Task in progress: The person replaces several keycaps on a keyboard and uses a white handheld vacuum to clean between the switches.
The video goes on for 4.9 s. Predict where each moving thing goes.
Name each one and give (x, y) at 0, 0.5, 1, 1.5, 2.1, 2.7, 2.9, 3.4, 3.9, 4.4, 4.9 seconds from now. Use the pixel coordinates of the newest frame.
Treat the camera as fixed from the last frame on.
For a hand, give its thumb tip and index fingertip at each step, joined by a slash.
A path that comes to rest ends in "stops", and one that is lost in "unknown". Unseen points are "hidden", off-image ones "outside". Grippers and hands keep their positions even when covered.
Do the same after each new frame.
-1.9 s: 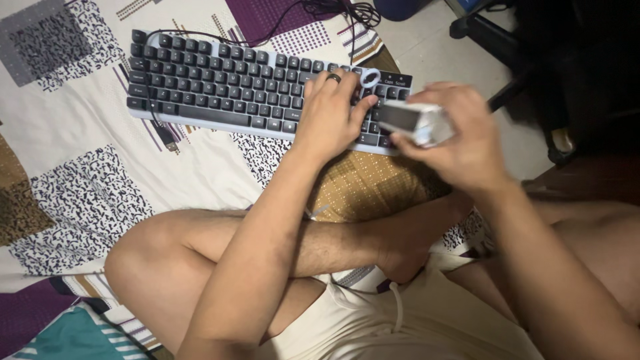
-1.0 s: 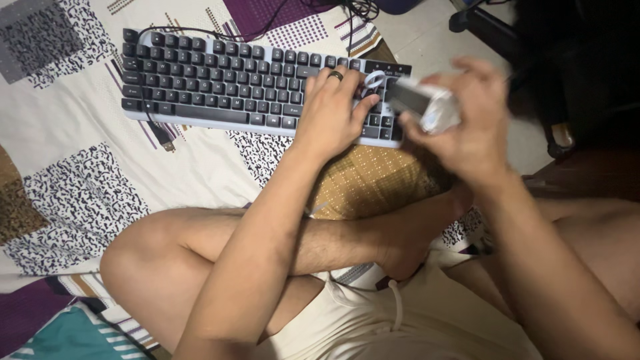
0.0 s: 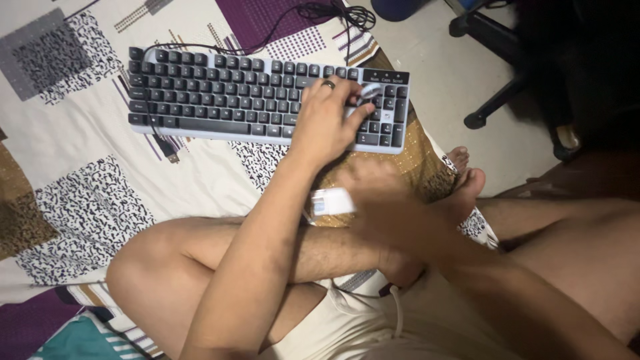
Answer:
white handheld keyboard cleaning brush: (335, 202) (357, 195) stops
light blue ring keycap puller: (369, 92) (400, 101) (388, 124) (348, 175) stops
black keycap: (357, 101) (386, 115) hidden hidden (397, 115) (392, 110) (390, 114) stops
left hand: (373, 107)/(356, 93) (392, 126)/(388, 108) (381, 114)/(390, 121) (372, 105)/(375, 106) (391, 112)/(390, 113) (379, 113)/(380, 106) (380, 119)/(383, 113) (380, 123)/(383, 115) (386, 121)/(383, 111) (383, 119)/(383, 114) (380, 118)/(382, 116)
right hand: (362, 217)/(343, 184) (404, 111)/(409, 102) (402, 131)/(397, 121) (358, 181)/(353, 167) (402, 127)/(401, 107) (395, 124)/(399, 110) (394, 125)/(396, 112) (391, 123)/(392, 108) (397, 119)/(396, 108) (392, 116)/(403, 101) (390, 117)/(411, 96)

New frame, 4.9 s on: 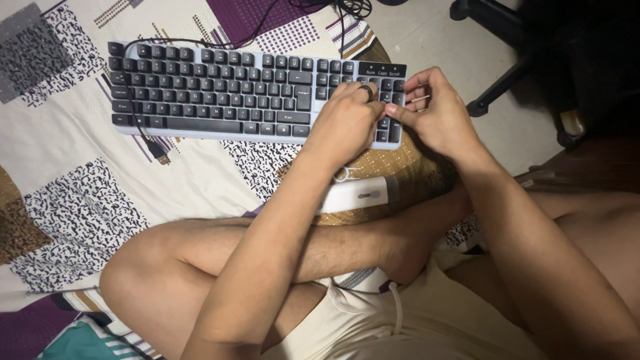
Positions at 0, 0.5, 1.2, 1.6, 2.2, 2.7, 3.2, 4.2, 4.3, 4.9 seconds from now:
light blue ring keycap puller: (345, 174) (345, 174) (345, 178) (427, 124) (408, 125) (397, 111) (392, 117) stops
thin white cotton swab: (420, 98) (430, 108) hidden hidden hidden hidden hidden hidden hidden hidden
left hand: (377, 113)/(380, 111) (381, 112)/(381, 104) (371, 125)/(375, 109) (378, 126)/(379, 112) (378, 125)/(375, 109) (384, 128)/(377, 110) (386, 131)/(377, 112) (381, 131)/(379, 114) (383, 131)/(378, 114) (371, 130)/(379, 110)
right hand: (388, 111)/(410, 88) (433, 112)/(423, 88) (353, 180)/(342, 169) (425, 141)/(437, 131) (410, 121)/(415, 110) (398, 117)/(411, 105) (395, 120)/(405, 107) stops

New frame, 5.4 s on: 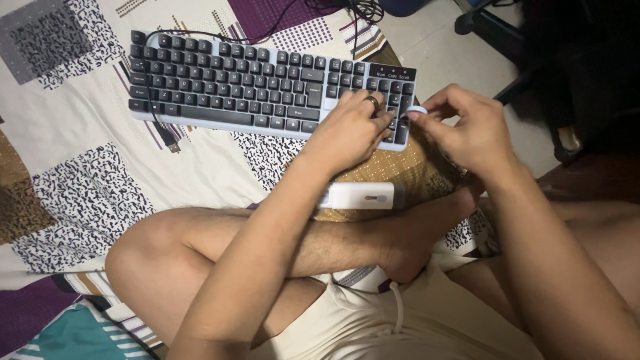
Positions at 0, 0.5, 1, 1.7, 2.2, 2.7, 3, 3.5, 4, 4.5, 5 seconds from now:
white handheld keyboard cleaning brush: (360, 196) (360, 196) (360, 196) (360, 196) (360, 196) (360, 196) (360, 196) (417, 139) (423, 116) (454, 98) (422, 122)
light blue ring keycap puller: (415, 111) (408, 112) (406, 116) (401, 118) (400, 120) (407, 104) (383, 112) (349, 81) (363, 83) (368, 84) (368, 86)
black keycap: hidden hidden hidden hidden hidden (395, 118) (367, 120) (337, 94) hidden hidden hidden
left hand: (390, 134)/(393, 117) (387, 129)/(387, 106) (388, 129)/(388, 112) (388, 135)/(386, 113) (389, 132)/(389, 109) (402, 127)/(393, 99) (381, 126)/(367, 111) (358, 97)/(338, 86) (366, 99)/(349, 87) stops
right hand: (413, 116)/(428, 109) (407, 119)/(421, 112) (407, 123)/(417, 113) (401, 125)/(412, 111) (401, 124)/(410, 119) (409, 108)/(419, 102) (414, 170)/(403, 130) (400, 177)/(404, 134) (401, 129)/(427, 101) (425, 115)/(460, 92) (404, 136)/(430, 106)

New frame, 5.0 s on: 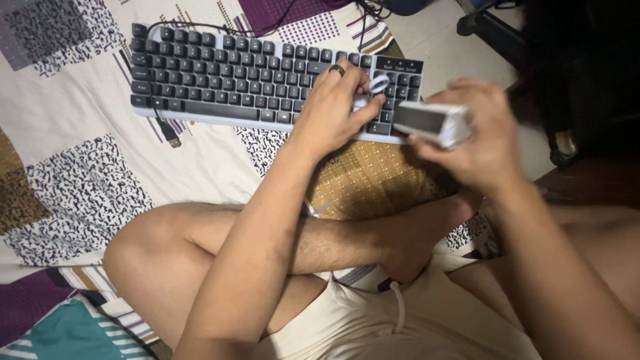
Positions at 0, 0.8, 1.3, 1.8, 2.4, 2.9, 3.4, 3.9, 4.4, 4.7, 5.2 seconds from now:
white handheld keyboard cleaning brush: (432, 122) (361, 183) (355, 205) stops
light blue ring keycap puller: (377, 85) (357, 60) (401, 101) (417, 108) (414, 120) (392, 139) (385, 171) stops
black keycap: hidden (343, 77) (382, 110) (407, 121) (403, 130) (381, 113) (383, 111) (393, 113) (406, 117) (403, 119) (413, 115)
thin white cotton swab: hidden (462, 165) hidden hidden hidden hidden hidden hidden hidden (444, 131) hidden
left hand: (379, 101)/(361, 87) (366, 77)/(346, 70) (397, 118)/(381, 99) (407, 135)/(401, 114) (384, 124)/(401, 116) (380, 109)/(386, 105) (378, 109)/(384, 102) (390, 114)/(395, 107) (396, 115)/(398, 109) (397, 115)/(399, 110) (375, 110)/(383, 98)
right hand: (412, 136)/(440, 106) (367, 207)/(369, 179) (430, 140)/(426, 92) (425, 115)/(424, 103) (419, 124)/(419, 111) (401, 148)/(395, 137) (389, 163)/(376, 153) (442, 148)/(421, 76) (410, 134)/(408, 96) (411, 131)/(411, 110) (413, 125)/(417, 110)

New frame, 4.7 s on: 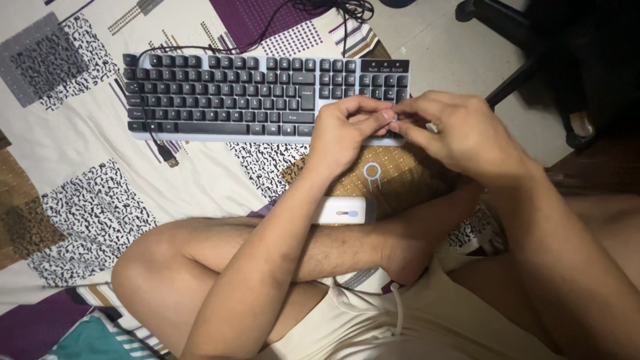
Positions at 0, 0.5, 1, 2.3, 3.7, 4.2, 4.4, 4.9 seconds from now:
left hand: (387, 114)/(390, 108) (364, 111)/(372, 98) (372, 122)/(378, 111) (379, 127)/(383, 115) (384, 126)/(382, 118) stops

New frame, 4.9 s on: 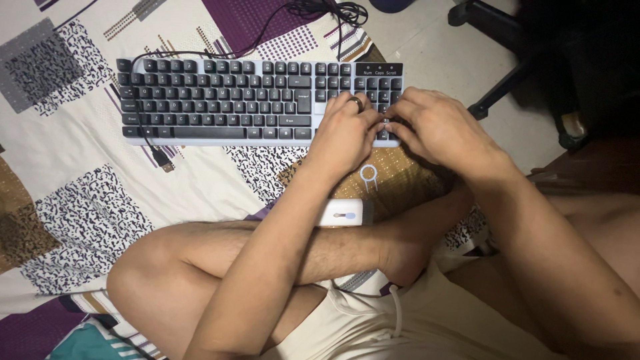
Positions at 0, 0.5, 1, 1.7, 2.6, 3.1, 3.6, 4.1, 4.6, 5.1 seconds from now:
right hand: (389, 128)/(392, 113) (408, 117)/(413, 95) (391, 119)/(411, 94) (388, 122)/(400, 73) (386, 122)/(403, 87) (385, 123)/(401, 89) stops

